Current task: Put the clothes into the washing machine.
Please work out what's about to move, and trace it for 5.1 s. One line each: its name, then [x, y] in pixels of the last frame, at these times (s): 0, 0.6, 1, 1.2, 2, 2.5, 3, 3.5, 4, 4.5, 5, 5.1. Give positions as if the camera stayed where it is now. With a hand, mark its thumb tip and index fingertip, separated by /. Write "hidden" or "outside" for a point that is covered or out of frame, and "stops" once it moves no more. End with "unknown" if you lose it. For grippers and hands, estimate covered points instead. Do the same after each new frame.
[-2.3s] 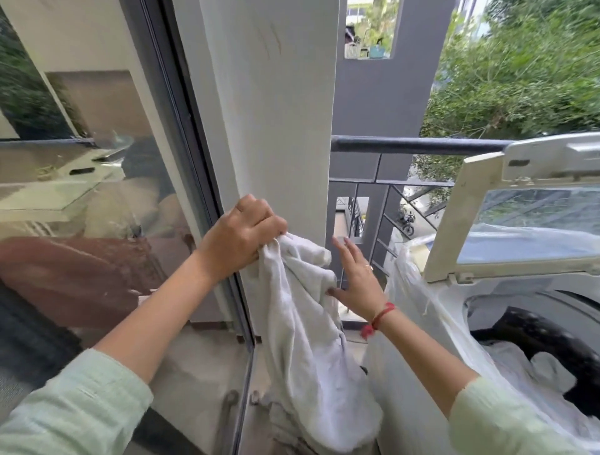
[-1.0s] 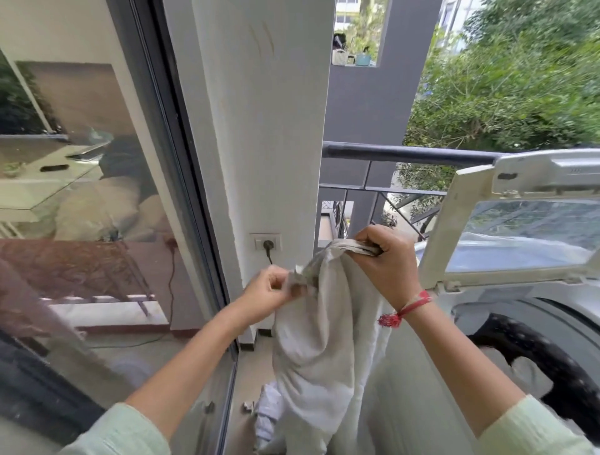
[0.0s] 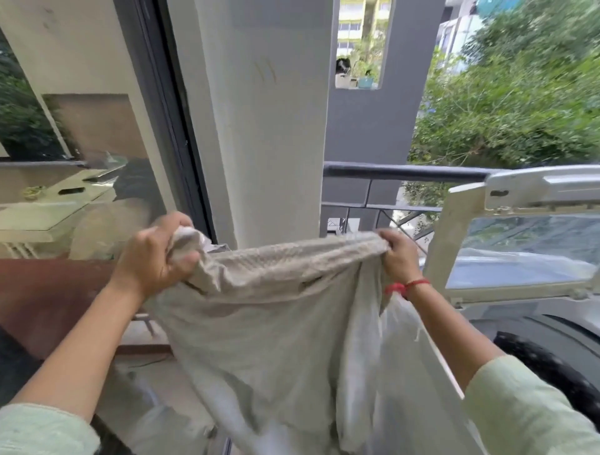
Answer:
beige patterned bedsheet: [281, 338] [323, 301] [466, 238] outside [552, 389] [460, 395] [552, 363] [502, 382] [545, 364] [512, 396] [467, 385] [478, 394]
left hand: [210, 255]/[200, 233] [229, 190]/[228, 175] [369, 118]/[355, 110] [515, 107]/[499, 100] [576, 359]/[553, 338] [406, 396]/[384, 355] [514, 319]/[454, 280] [455, 339]/[446, 329] [499, 333]/[461, 304] [475, 339]/[464, 325] [396, 435]/[359, 372] [400, 423]/[366, 363]
right hand: [386, 240]/[376, 229] [441, 240]/[436, 203] outside outside outside [450, 341]/[454, 319] outside [487, 308]/[489, 294] outside [502, 339]/[493, 329] [415, 379]/[401, 359] [434, 375]/[414, 368]

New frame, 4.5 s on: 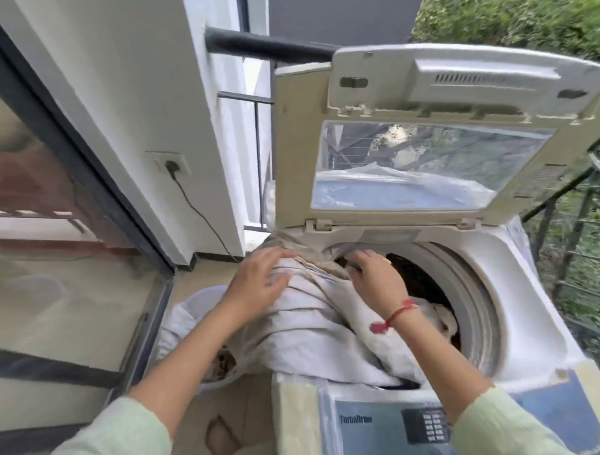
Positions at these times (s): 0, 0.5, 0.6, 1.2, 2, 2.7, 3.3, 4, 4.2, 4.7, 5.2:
beige patterned bedsheet: [323, 324] [308, 307] [309, 316] [379, 309] [325, 329] [366, 299] [312, 328] [314, 323] [338, 300] [325, 314] [319, 308]
left hand: [292, 270]/[297, 253] [235, 343]/[217, 288] [241, 334]/[223, 280] [386, 304]/[387, 274] [265, 335]/[257, 291] [396, 295]/[389, 270] [262, 321]/[255, 259] [226, 307]/[242, 293] [279, 258]/[290, 232] [358, 301]/[353, 277] [247, 339]/[228, 292]
right hand: [346, 268]/[346, 257] [249, 301]/[247, 280] [256, 299]/[244, 291] [497, 291]/[491, 263] [274, 363]/[290, 277] [500, 288]/[503, 238] [338, 295]/[344, 259] [296, 304]/[282, 288] [408, 238]/[392, 207] [410, 341]/[391, 322] [258, 312]/[252, 265]

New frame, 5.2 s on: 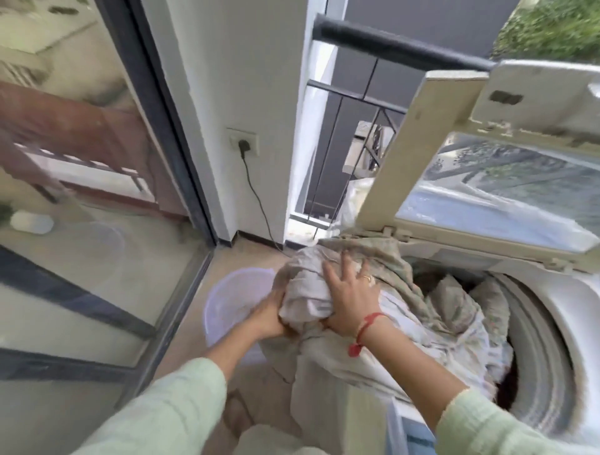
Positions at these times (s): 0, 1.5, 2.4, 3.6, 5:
beige patterned bedsheet: [384, 319] [433, 331] [447, 345] [451, 347] [406, 357]
left hand: [306, 332]/[289, 281] [383, 295]/[374, 264] [422, 373]/[403, 357] [472, 295]/[451, 272] [435, 366]/[438, 309]
right hand: [323, 310]/[325, 262] [443, 318]/[446, 281] [524, 395]/[497, 367] [471, 337]/[451, 307] [447, 352]/[445, 342]

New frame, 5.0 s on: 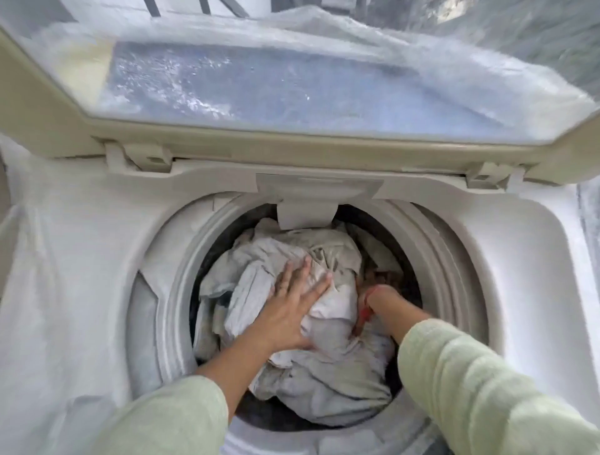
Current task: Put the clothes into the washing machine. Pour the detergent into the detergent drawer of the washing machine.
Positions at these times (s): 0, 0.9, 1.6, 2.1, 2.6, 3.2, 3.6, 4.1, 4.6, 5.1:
beige patterned bedsheet: [300, 324] [292, 320] [286, 323] [280, 323] [311, 355] [295, 376] stops
left hand: [321, 345]/[323, 268] [296, 309]/[310, 234] [301, 299]/[291, 267] [276, 306]/[205, 275] [314, 347]/[283, 301] unknown
right hand: [357, 311]/[362, 293] [340, 316]/[349, 234] [325, 334]/[329, 271] [330, 323]/[328, 272] [343, 364]/[353, 285] outside outside outside outside outside/[317, 446]

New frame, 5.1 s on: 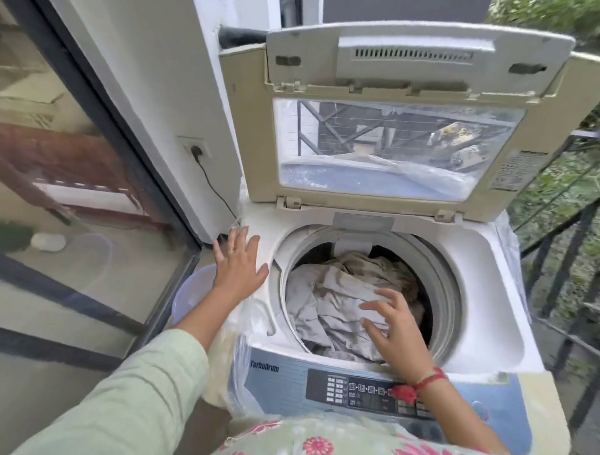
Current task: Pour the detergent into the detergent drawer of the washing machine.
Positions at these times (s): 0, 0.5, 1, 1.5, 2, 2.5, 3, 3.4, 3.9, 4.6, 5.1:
grey detergent drawer: [363, 222] [363, 222] [362, 224] [363, 234] stops
left hand: [265, 264]/[256, 237] [270, 270]/[260, 236] [270, 271]/[259, 237] [270, 272]/[258, 239] [270, 272]/[258, 239] [274, 276]/[260, 243] outside outside outside outside outside
right hand: [360, 321]/[357, 310] [354, 239]/[345, 248] [378, 217]/[358, 231] [366, 234]/[354, 251] [349, 249]/[341, 268] [343, 337]/[340, 334] outside outside outside outside outside

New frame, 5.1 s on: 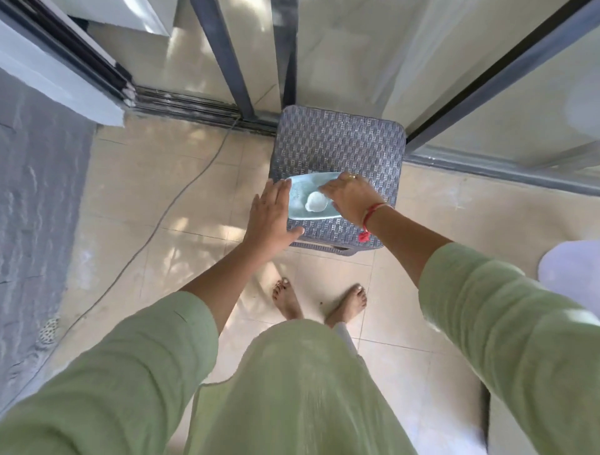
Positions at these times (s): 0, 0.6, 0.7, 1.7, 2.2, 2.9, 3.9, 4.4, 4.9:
small pale detergent scoop: [320, 200] [320, 189] [321, 185] [324, 194] [354, 192] outside outside outside outside
light blue detergent tub: [314, 196] [319, 196] [320, 195] [322, 195] [330, 198] [492, 290] hidden hidden hidden
left hand: [302, 229]/[286, 182] [300, 221]/[294, 172] [300, 221]/[295, 172] [299, 219]/[292, 171] [314, 225]/[297, 169] outside outside outside outside
right hand: [335, 196]/[320, 183] [346, 202]/[335, 185] [346, 204]/[332, 188] [335, 201]/[336, 192] [365, 207]/[365, 196] outside outside outside outside

